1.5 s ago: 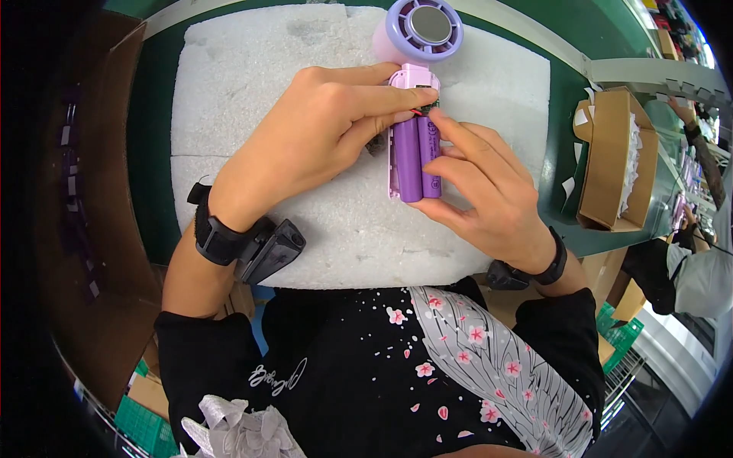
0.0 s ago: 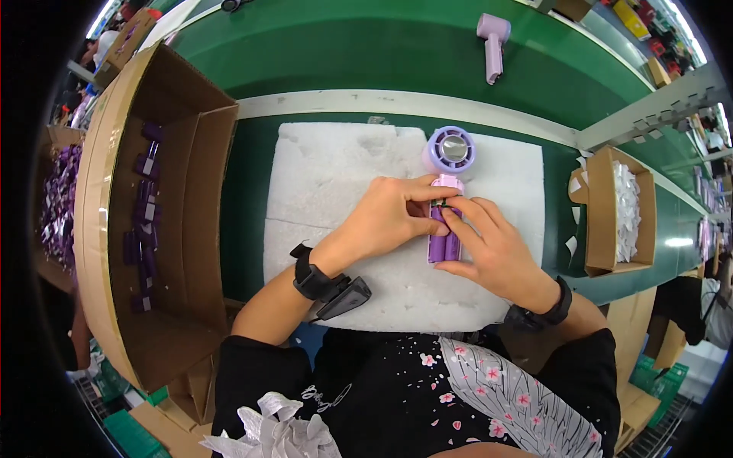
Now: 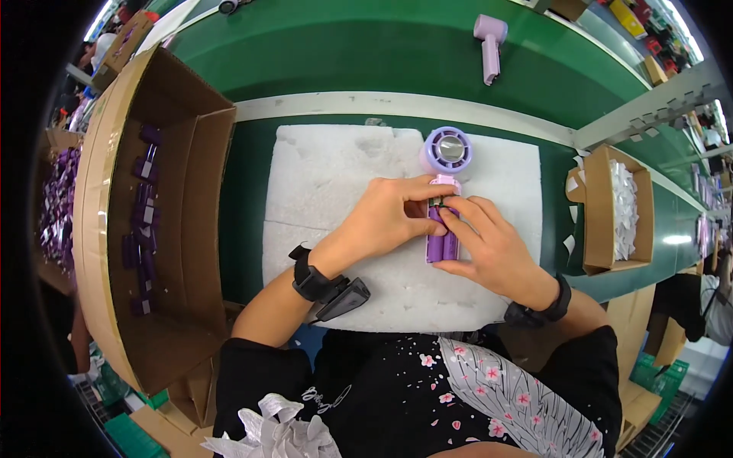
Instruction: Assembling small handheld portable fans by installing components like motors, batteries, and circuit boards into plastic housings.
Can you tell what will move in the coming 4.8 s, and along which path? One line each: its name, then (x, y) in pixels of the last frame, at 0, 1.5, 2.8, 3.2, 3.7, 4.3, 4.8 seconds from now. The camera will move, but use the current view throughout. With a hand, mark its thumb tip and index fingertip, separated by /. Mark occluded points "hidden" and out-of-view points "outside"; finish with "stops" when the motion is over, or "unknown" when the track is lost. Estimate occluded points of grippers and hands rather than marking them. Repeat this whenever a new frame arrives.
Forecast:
lilac handheld fan with open pink handle: (446, 183) (503, 47) (503, 47) (503, 47) (503, 47) hidden hidden
purple two-cell battery pack: (442, 239) (503, 35) (503, 35) (503, 35) hidden hidden hidden
lilac handheld fan with open pink handle: hidden outside outside outside (452, 193) (480, 202) (470, 194)
purple two-cell battery pack: hidden (159, 139) (467, 175) (460, 176) (474, 157) (501, 191) (485, 224)
small green circuit board: hidden hidden hidden hidden (408, 182) (440, 204) (445, 205)
left hand: (437, 231)/(449, 187) (169, 142)/(158, 137) outside outside (429, 157)/(455, 112) (445, 218)/(449, 201) (438, 220)/(450, 200)
right hand: (446, 261)/(446, 212) (432, 169)/(433, 162) (466, 175)/(455, 168) (460, 171)/(450, 164) (447, 161)/(452, 159) (474, 194)/(489, 185) (465, 214)/(475, 210)

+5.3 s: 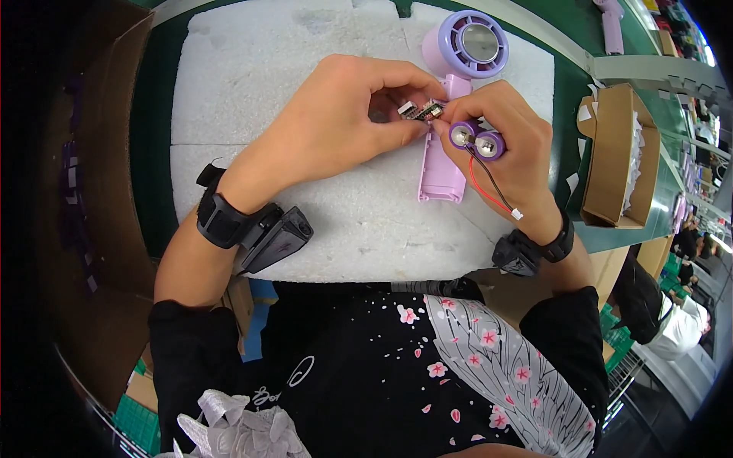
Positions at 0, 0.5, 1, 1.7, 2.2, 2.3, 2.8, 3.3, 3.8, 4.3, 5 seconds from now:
purple two-cell battery pack: (475, 139) (466, 144) (508, 122) (507, 115) (499, 137) (501, 136) (501, 135) (493, 131) (490, 131) (489, 134) (484, 124)
small green circuit board: (423, 111) (420, 107) (418, 107) (413, 108) (406, 90) (405, 91) (401, 86) (405, 92) (414, 81) (423, 81) (440, 93)
left hand: (399, 129)/(430, 99) (386, 118)/(421, 116) (412, 129)/(428, 111) (425, 144)/(422, 118) (417, 113)/(429, 102) (421, 113)/(434, 101) (410, 112)/(421, 100) (399, 123)/(424, 91) (400, 110)/(414, 69) (400, 108)/(423, 68) (401, 107)/(432, 67)
right hand: (442, 133)/(455, 119) (447, 133)/(451, 117) (461, 114)/(470, 98) (468, 98)/(476, 87) (451, 115)/(467, 111) (451, 115)/(460, 110) (455, 114)/(449, 103) (444, 119)/(440, 107) (444, 119)/(439, 108) (442, 122)/(439, 111) (438, 111)/(455, 74)

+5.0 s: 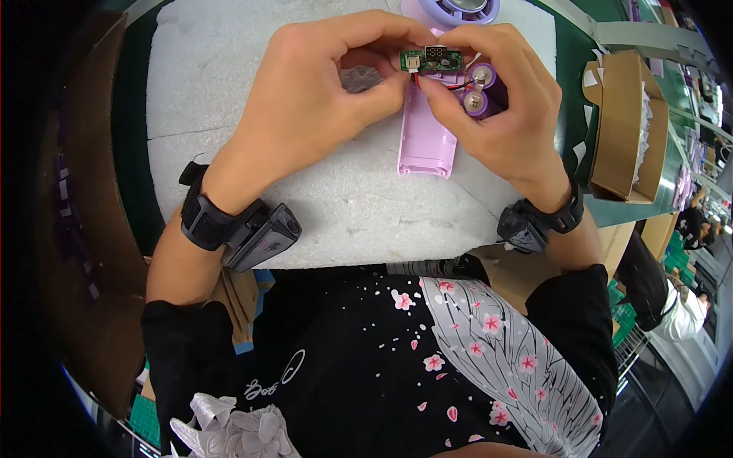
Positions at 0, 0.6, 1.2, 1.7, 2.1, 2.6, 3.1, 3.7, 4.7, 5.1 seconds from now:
lilac handheld fan with open pink handle: (439, 63) (437, 61) (434, 63) (428, 60) (429, 61) (423, 62) (395, 45) (394, 44) (377, 30) (393, 32)
purple two-cell battery pack: (481, 92) (477, 88) (487, 85) (486, 97) (482, 95) (484, 111) (485, 78) (465, 66) (440, 62) (465, 70)
small green circuit board: (431, 61) (438, 63) (434, 58) (431, 68) (438, 63) (428, 76) (396, 38) (393, 36) (373, 38) (389, 41)
white adhesive backing paper: hidden hidden hidden hidden hidden hidden (492, 85) (482, 64) (453, 55) (478, 68)
left hand: (389, 78)/(421, 34) (382, 77)/(407, 53) (406, 79)/(431, 34) (401, 88)/(431, 44) (412, 71)/(445, 37) (398, 62)/(427, 53) (381, 48)/(419, 28) (365, 49)/(399, 23) (352, 56)/(382, 22) (362, 55)/(394, 24)
right hand: (430, 80)/(446, 39) (425, 80)/(445, 48) (438, 66)/(459, 43) (442, 77)/(454, 62) (443, 71)/(454, 55) (446, 117)/(447, 73) (479, 80)/(465, 61) (484, 81)/(485, 71) (458, 91)/(461, 84) (493, 80)/(502, 76)

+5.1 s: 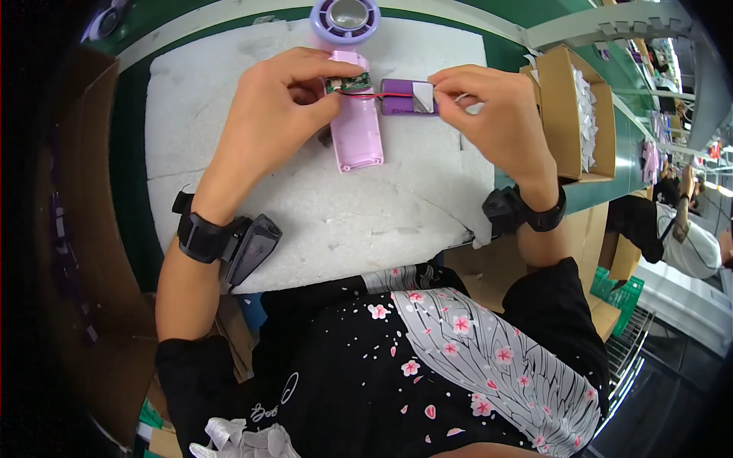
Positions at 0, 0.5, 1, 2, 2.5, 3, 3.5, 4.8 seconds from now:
lilac handheld fan with open pink handle: (350, 74) (309, 82) (326, 73) (306, 72) (302, 69) (293, 73) (290, 77) (271, 105)
purple two-cell battery pack: (412, 97) (410, 96) (413, 95) (405, 133) (390, 129) (348, 131) (345, 125) (338, 128)
left hand: (328, 97)/(352, 67) (327, 99)/(350, 71) (331, 96)/(357, 69) (333, 97)/(354, 68) (337, 94)/(356, 63) (336, 88)/(363, 61) (334, 88)/(367, 65) (344, 85)/(370, 60)
right hand: (437, 102)/(444, 97) (570, 68)/(574, 63) (442, 116)/(444, 90) (419, 152)/(387, 89) (442, 186)/(381, 82) (387, 174)/(362, 101) (381, 164)/(378, 125) (382, 166)/(410, 135)

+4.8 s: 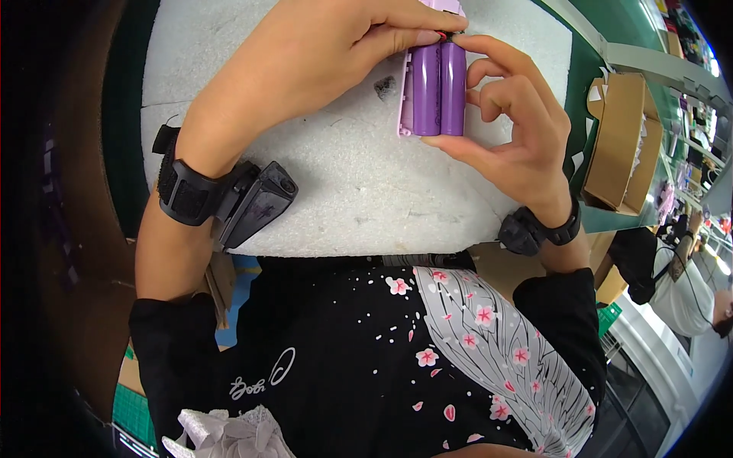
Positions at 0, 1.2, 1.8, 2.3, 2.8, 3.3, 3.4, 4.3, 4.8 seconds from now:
lilac handheld fan with open pink handle: (438, 23) (420, 58) outside outside stops
purple two-cell battery pack: (438, 88) (409, 125) (454, 26) outside stops
lilac handheld fan with open pink handle: hidden hidden hidden hidden hidden hidden hidden (655, 133) (485, 33)
left hand: (430, 31)/(470, 14) (410, 130)/(440, 63) (413, 74)/(442, 16) (428, 49)/(446, 21) (454, 54)/(468, 37) (467, 51)/(480, 37) (465, 49)/(477, 36) unknown
right hand: (434, 135)/(484, 113) (433, 108)/(443, 92) (462, 42)/outside unknown

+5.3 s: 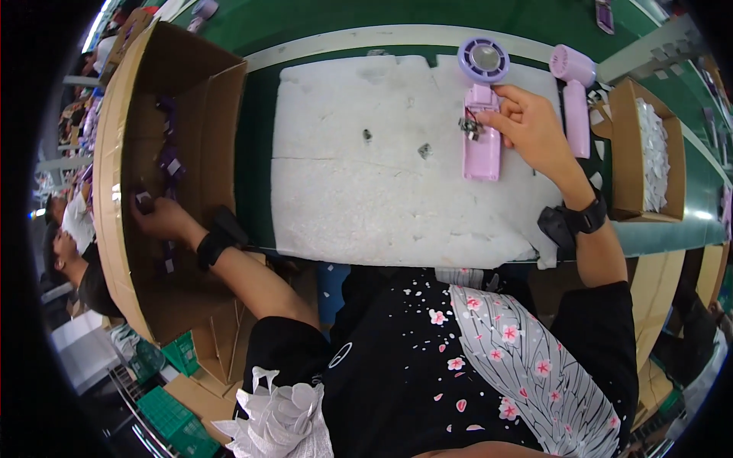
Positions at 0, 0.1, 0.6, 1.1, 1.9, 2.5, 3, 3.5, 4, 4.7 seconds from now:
lilac handheld fan with open pink handle: (482, 105) (481, 116) (471, 126) (471, 126) (471, 126) (471, 126) (464, 124) (464, 126) (464, 122) (461, 119)
purple two-cell battery pack: (144, 202) (144, 193) (429, 90) (449, 105) (457, 108) (551, 123) (498, 154) (502, 155) (496, 165) hidden
small green circuit board: (470, 127) (477, 143) (458, 148) (458, 148) (458, 148) (458, 148) (450, 146) (446, 150) (445, 146) (435, 135)
left hand: (151, 194)/(136, 188) (147, 190)/(133, 187) (390, 98)/(408, 57) (417, 104)/(444, 76) (414, 114)/(444, 81) (467, 167)/(475, 132) (450, 160)/(449, 142) (435, 162)/(443, 150) (446, 158)/(453, 146) (456, 154)/(452, 145)
right hand: (483, 116)/(486, 100) (481, 125)/(484, 110) (489, 115)/(491, 93) (503, 108)/(506, 97) (526, 111)/(525, 92) (576, 80)/(542, 82) (477, 153)/(468, 138) (477, 157)/(471, 146) (475, 161)/(472, 153) (462, 159)/(460, 143)

